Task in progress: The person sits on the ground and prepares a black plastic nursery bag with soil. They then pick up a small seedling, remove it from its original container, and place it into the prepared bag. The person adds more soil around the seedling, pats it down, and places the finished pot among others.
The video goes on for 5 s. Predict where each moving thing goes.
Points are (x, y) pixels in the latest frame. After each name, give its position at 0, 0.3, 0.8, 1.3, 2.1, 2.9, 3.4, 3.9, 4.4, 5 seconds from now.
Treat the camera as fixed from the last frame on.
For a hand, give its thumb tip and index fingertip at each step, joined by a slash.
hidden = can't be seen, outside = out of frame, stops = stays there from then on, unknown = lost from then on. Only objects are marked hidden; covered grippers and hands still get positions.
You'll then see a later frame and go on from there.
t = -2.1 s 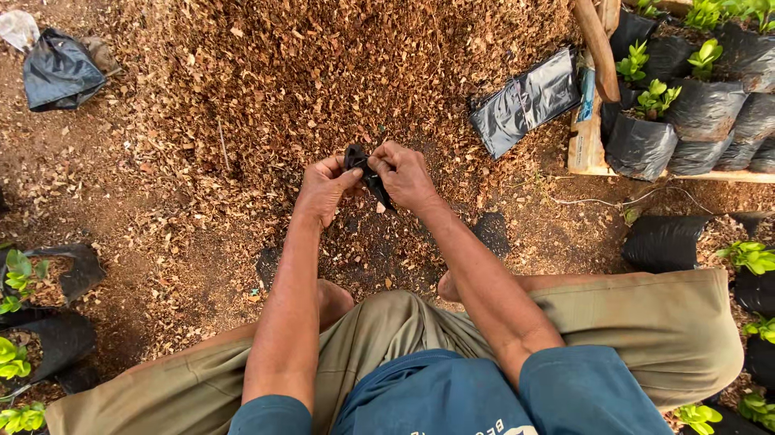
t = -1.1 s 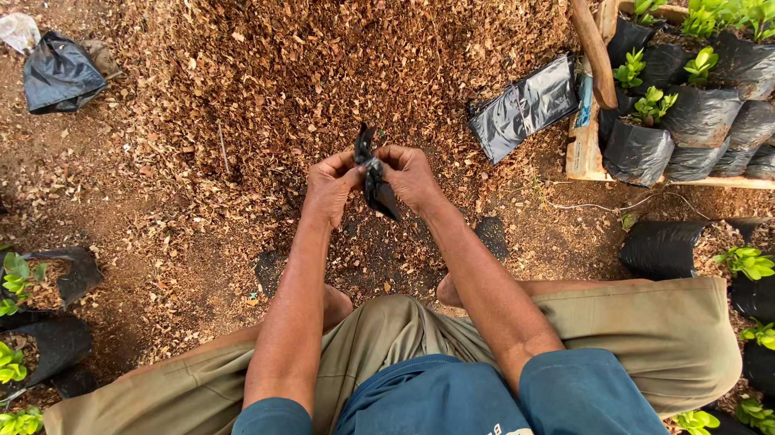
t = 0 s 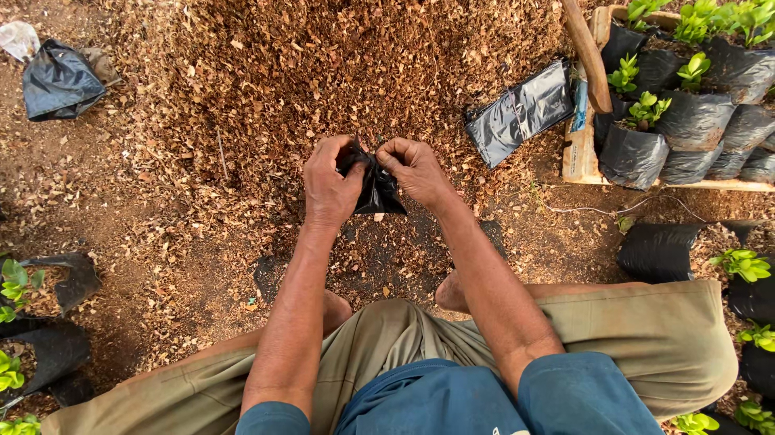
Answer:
black plastic nursery bag: (373, 186) (359, 176) (349, 163) (381, 167) (365, 179) (357, 162) (373, 170) (375, 206) (373, 206) (376, 220)
left hand: (362, 162)/(354, 144) (328, 149)/(321, 144) (315, 159)/(315, 141) (367, 180)/(353, 151) (338, 169)/(336, 152) (313, 150)/(310, 145) (347, 162)/(342, 128) (356, 169)/(373, 150) (351, 165)/(360, 162) (369, 181)/(369, 176)
right hand: (377, 157)/(375, 164) (381, 153)/(380, 157) (396, 128)/(403, 145) (396, 169)/(404, 138) (387, 160)/(380, 148) (401, 152)/(401, 151) (384, 160)/(382, 160) (382, 180)/(371, 173) (375, 180)/(371, 174) (381, 183)/(373, 173)

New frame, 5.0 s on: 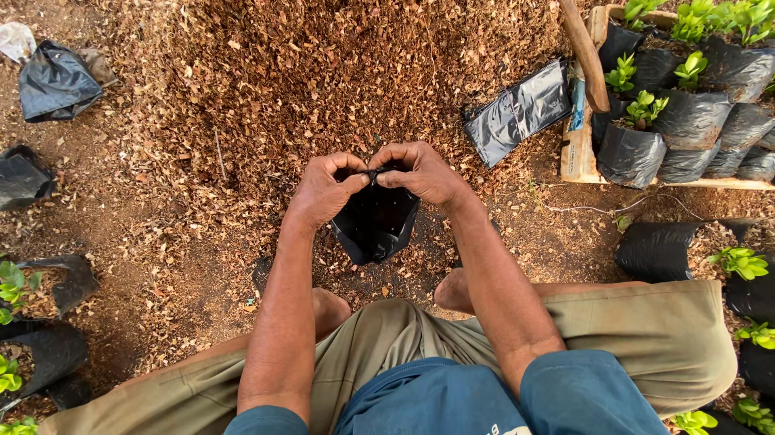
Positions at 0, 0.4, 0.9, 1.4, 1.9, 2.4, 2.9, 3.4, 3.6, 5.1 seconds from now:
black plastic nursery bag: (374, 220) (379, 224) (383, 222) (383, 224) (384, 224) (382, 222) (380, 210) (380, 209) (378, 204) (386, 210)
left hand: (367, 181)/(367, 176) (369, 186)/(371, 181) (369, 181)/(371, 176) (371, 184)/(372, 184) (370, 188)/(373, 183) (363, 185)/(361, 179) (360, 166)/(361, 161) (361, 165)/(363, 159) (356, 161)/(358, 155) (367, 162)/(367, 161)
right hand: (379, 183)/(371, 172) (380, 185)/(379, 180) (383, 191)/(378, 181) (381, 186)/(380, 180) (378, 183)/(382, 181) (370, 175)/(375, 179) (371, 167)/(372, 163) (374, 158)/(370, 154) (382, 151)/(377, 145) (377, 159)/(375, 148)

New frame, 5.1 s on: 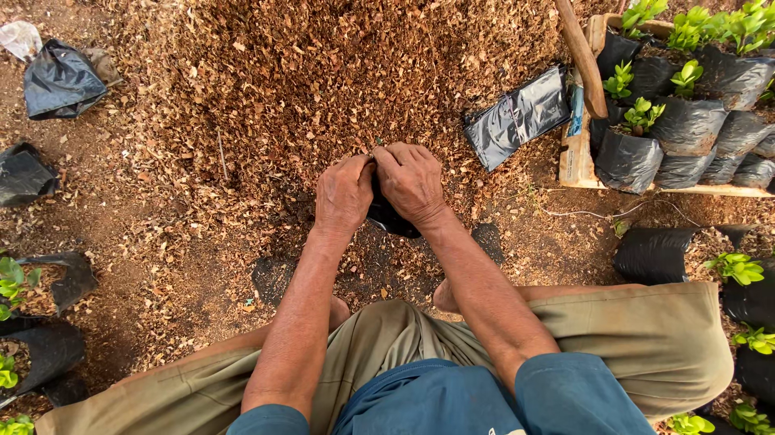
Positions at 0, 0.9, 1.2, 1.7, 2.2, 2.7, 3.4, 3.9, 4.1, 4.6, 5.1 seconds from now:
black plastic nursery bag: (386, 210) (392, 192) (375, 195) (383, 189) (350, 163) (329, 188) (292, 208) (262, 219) (269, 221) (291, 226) (310, 212)
handful of wood-chip soil mix: hidden hidden hidden hidden hidden hidden hidden (244, 96) (297, 140) (327, 145) (340, 168)
left hand: (368, 163)/(369, 162) (369, 162)/(368, 162) (358, 179)/(356, 168) (358, 179)/(379, 168) (292, 174)/(304, 154) (275, 200)/(300, 176) (254, 222)/(253, 192) (231, 245)/(217, 215) (243, 244)/(224, 206) (273, 249)/(275, 229) (294, 230)/(292, 206)
right hand: (379, 160)/(377, 149) (390, 166)/(390, 154) (400, 156)/(397, 162) (399, 168)/(396, 166) (398, 161)/(396, 143) (321, 191)/(317, 182) (213, 87)/(148, 18) (313, 169)/(266, 127) (324, 159)/(294, 166) (326, 161)/(326, 138) (356, 166)/(330, 150)

